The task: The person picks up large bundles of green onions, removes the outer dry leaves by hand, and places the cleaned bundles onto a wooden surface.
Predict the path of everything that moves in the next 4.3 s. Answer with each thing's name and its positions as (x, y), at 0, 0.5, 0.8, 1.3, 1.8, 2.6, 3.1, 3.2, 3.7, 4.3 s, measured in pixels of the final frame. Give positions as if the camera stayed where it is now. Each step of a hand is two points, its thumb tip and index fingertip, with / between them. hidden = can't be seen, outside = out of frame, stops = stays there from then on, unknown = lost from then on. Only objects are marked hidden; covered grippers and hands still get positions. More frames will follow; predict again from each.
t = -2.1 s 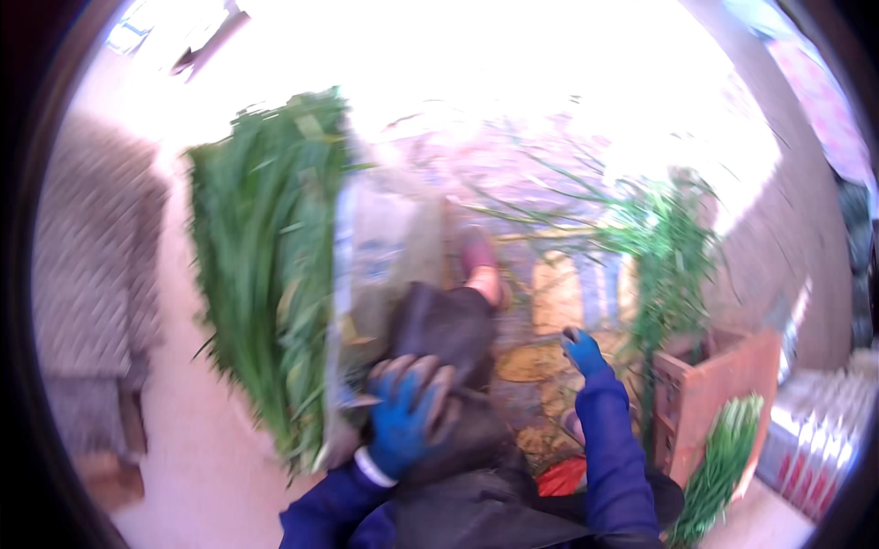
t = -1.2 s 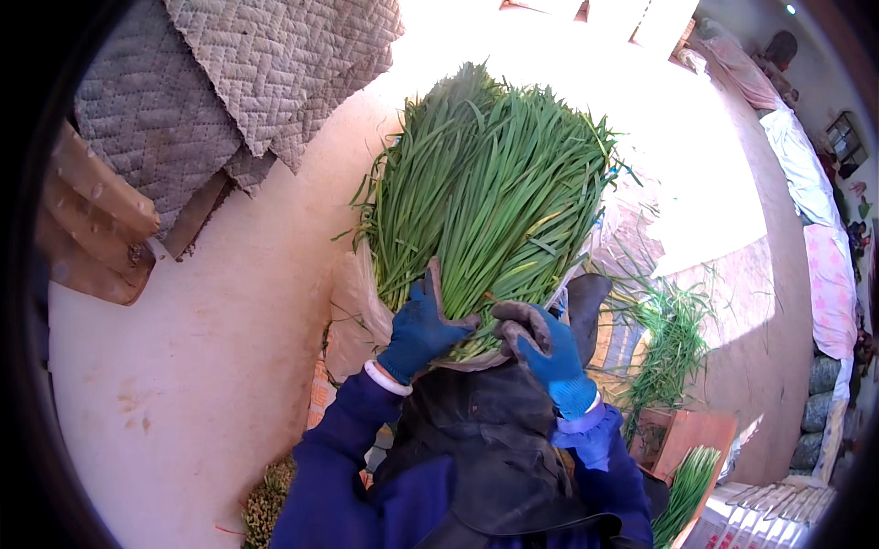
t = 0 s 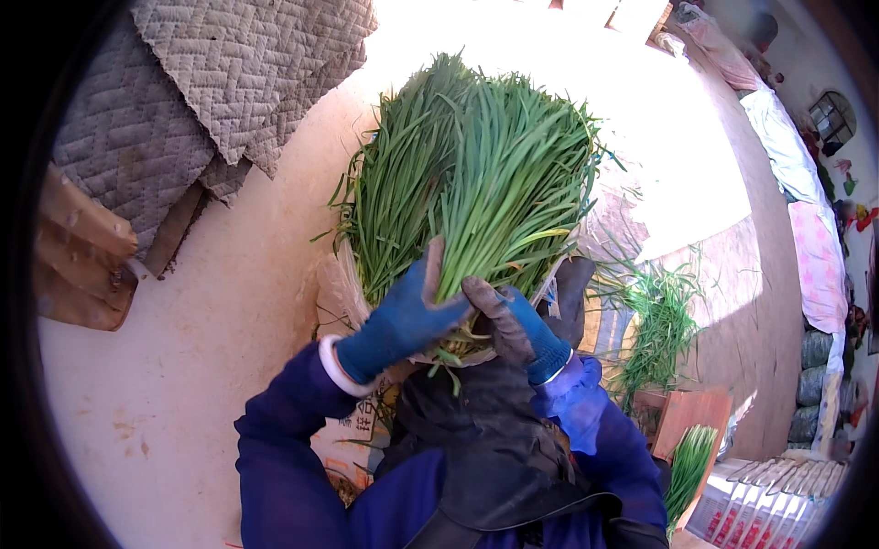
bunch of green onions: (494, 220) (517, 231) (519, 228) (513, 231) (515, 232) (740, 286) (654, 347) (654, 340) (574, 344) (625, 351)
left hand: (468, 309)/(435, 240) (471, 324)/(460, 272) (464, 305)/(450, 266) (484, 322)/(479, 279) (460, 293)/(440, 250) (578, 423)/(594, 375) (591, 378)/(601, 374) (584, 385)/(593, 374) (524, 337)/(545, 353) (589, 386)/(589, 349)
right hand: (472, 290)/(455, 293) (519, 303)/(515, 276) (531, 295)/(519, 272) (517, 307)/(506, 288) (550, 300)/(530, 286) (723, 390)/(697, 356) (645, 433)/(627, 410) (640, 434)/(624, 416) (563, 424)/(565, 402) (583, 410)/(582, 395)

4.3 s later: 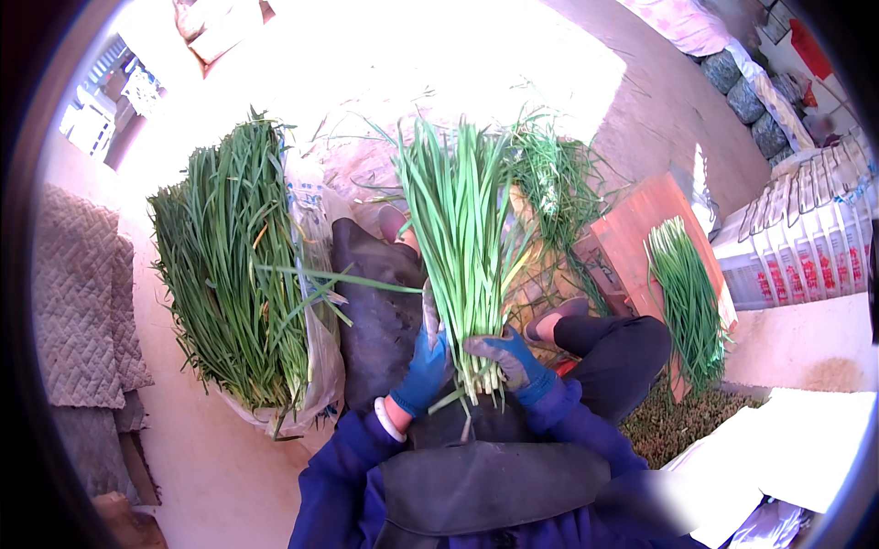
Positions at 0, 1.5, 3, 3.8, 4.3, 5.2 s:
bunch of green onions: (464, 254) (490, 273) (461, 290) (392, 354) (396, 355) (404, 356)
left hand: (450, 322)/(431, 283) (494, 306)/(498, 294) (464, 330)/(472, 331) (351, 454)/(366, 453) (357, 452)/(363, 439) (351, 441)/(356, 422)
right hand: (470, 345)/(464, 329) (505, 296)/(502, 287) (499, 357)/(496, 329) (549, 245)/(542, 249) (518, 253)/(515, 247) (425, 284)/(430, 275)

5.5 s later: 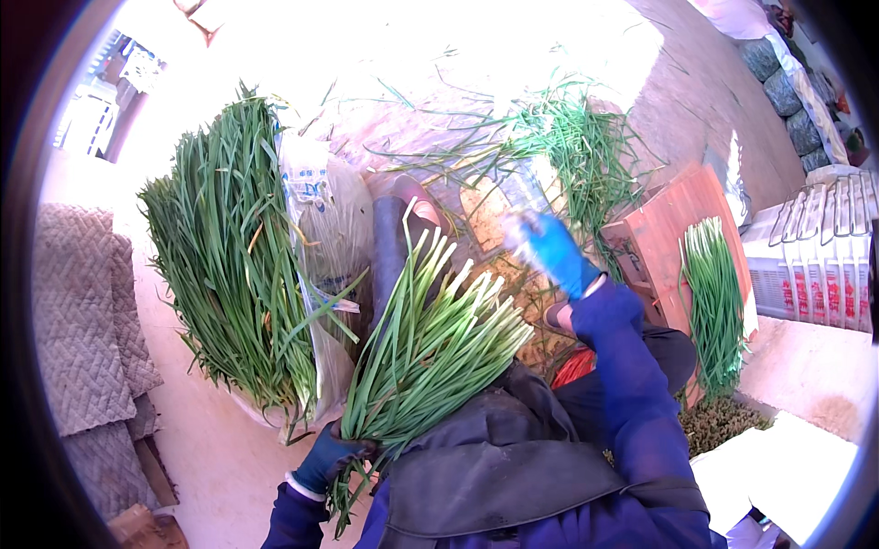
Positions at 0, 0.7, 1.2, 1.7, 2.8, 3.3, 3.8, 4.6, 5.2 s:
bunch of green onions: (423, 350) (421, 343) (423, 331) (417, 332) (416, 338) (414, 340) (428, 339) (419, 337) (408, 334)
left hand: (371, 447)/(371, 420) (361, 444)/(361, 417) (369, 419)/(379, 418) (360, 431)/(377, 425) (372, 429)/(375, 419) (369, 423)/(376, 427) (374, 425)/(380, 422) (354, 432)/(369, 433) (346, 426)/(356, 429)
right hand: (500, 223)/(501, 238) (509, 291)/(497, 272) (530, 288)/(523, 278) (572, 269)/(562, 264) (511, 230)/(505, 222) (447, 292)/(449, 292) (515, 256)/(512, 261) (526, 238)/(514, 238) (445, 246)/(435, 235)

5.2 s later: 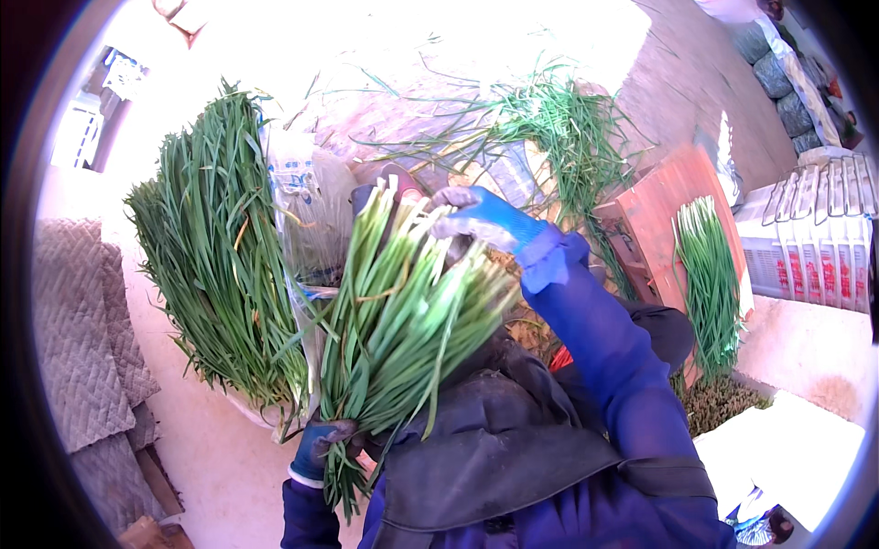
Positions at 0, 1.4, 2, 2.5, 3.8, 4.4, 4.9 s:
bunch of green onions: (401, 323) (391, 302) (391, 303) (391, 303) (397, 302) (387, 303) (380, 304)
left hand: (344, 420)/(354, 423) (351, 404)/(360, 394) (359, 409)/(370, 407) (357, 400)/(358, 408) (355, 402)/(362, 411) (348, 407)/(356, 408) (332, 404)/(343, 411)
right hand: (433, 231)/(422, 220) (566, 247)/(558, 250) (469, 272)/(471, 285) (564, 225)/(556, 224) (521, 213)/(520, 209) (493, 252)/(493, 236) (512, 267)/(507, 261)

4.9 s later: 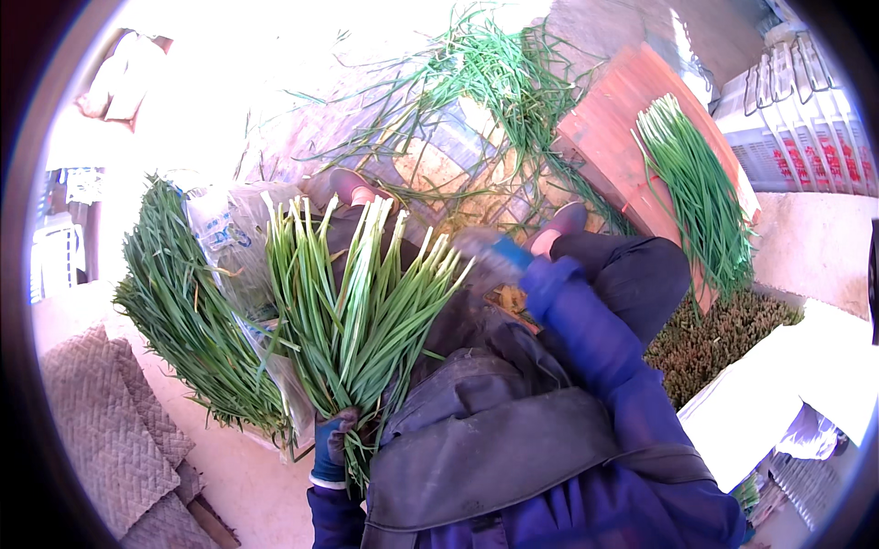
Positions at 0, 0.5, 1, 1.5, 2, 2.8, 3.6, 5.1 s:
left hand: (331, 415)/(345, 418) (350, 425)/(360, 423) (360, 423)/(354, 405) (366, 419)/(361, 410) (365, 417)/(359, 401) (370, 415)/(364, 408) stops
right hand: (459, 238)/(457, 232) (509, 225)/(503, 232) (407, 274)/(416, 283) (449, 283)/(460, 295) (427, 216)/(425, 203) (424, 231)/(435, 238) (477, 181)/(481, 163) (433, 265)/(429, 258)

